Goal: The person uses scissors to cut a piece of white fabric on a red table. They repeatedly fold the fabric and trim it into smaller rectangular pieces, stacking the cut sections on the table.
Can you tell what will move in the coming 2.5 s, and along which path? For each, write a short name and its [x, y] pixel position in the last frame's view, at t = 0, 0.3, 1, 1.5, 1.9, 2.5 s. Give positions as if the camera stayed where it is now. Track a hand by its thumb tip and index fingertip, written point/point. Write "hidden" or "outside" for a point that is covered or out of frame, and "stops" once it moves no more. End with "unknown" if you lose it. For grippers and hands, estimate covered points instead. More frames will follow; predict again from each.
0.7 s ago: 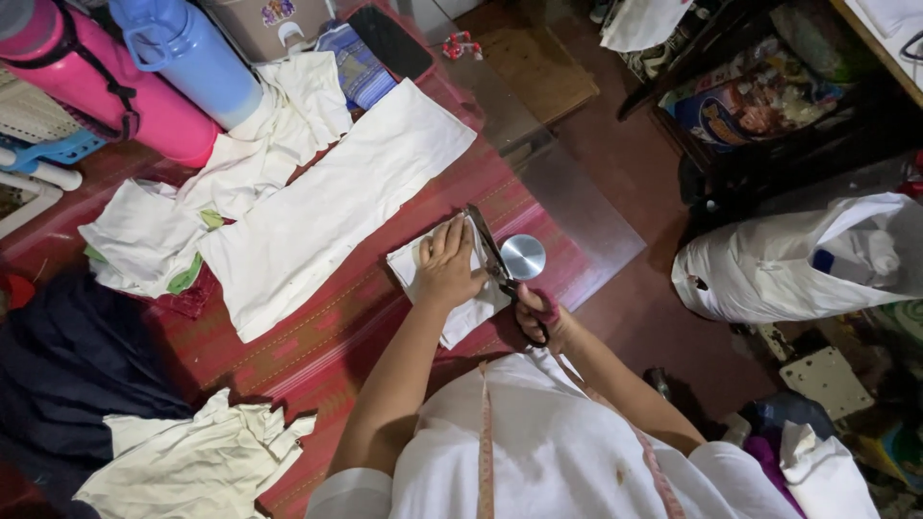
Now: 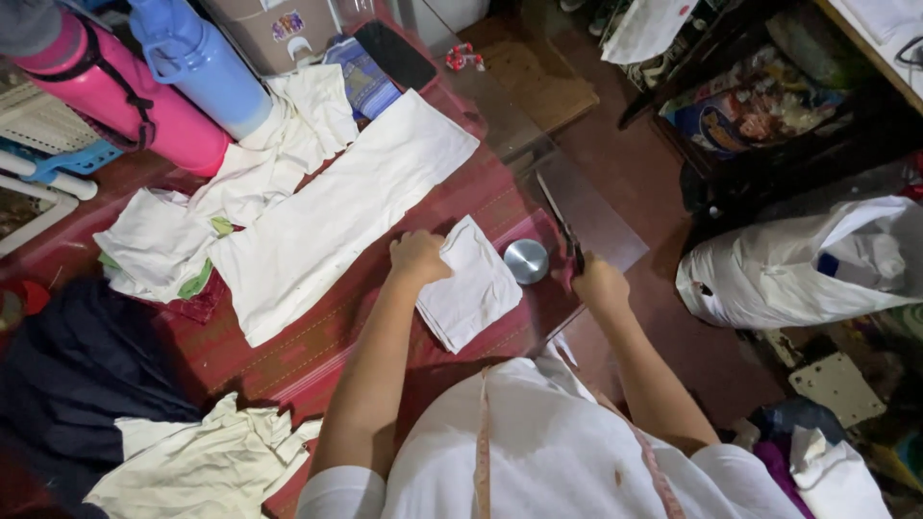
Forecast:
large black-handled scissors: [568, 239] [557, 214] [549, 207] stops
small folded white fabric stack: [466, 285] [434, 267] [421, 287] stops
left hand: [451, 273]/[443, 246] [416, 263]/[394, 253] [439, 305]/[419, 270] [381, 290]/[367, 283] [389, 291]/[378, 289] [403, 320]/[389, 292]
right hand: [581, 277]/[584, 266] [573, 255]/[580, 237] [443, 269]/[446, 253] [447, 271]/[445, 260] [446, 270]/[445, 265] [464, 290]/[437, 273]

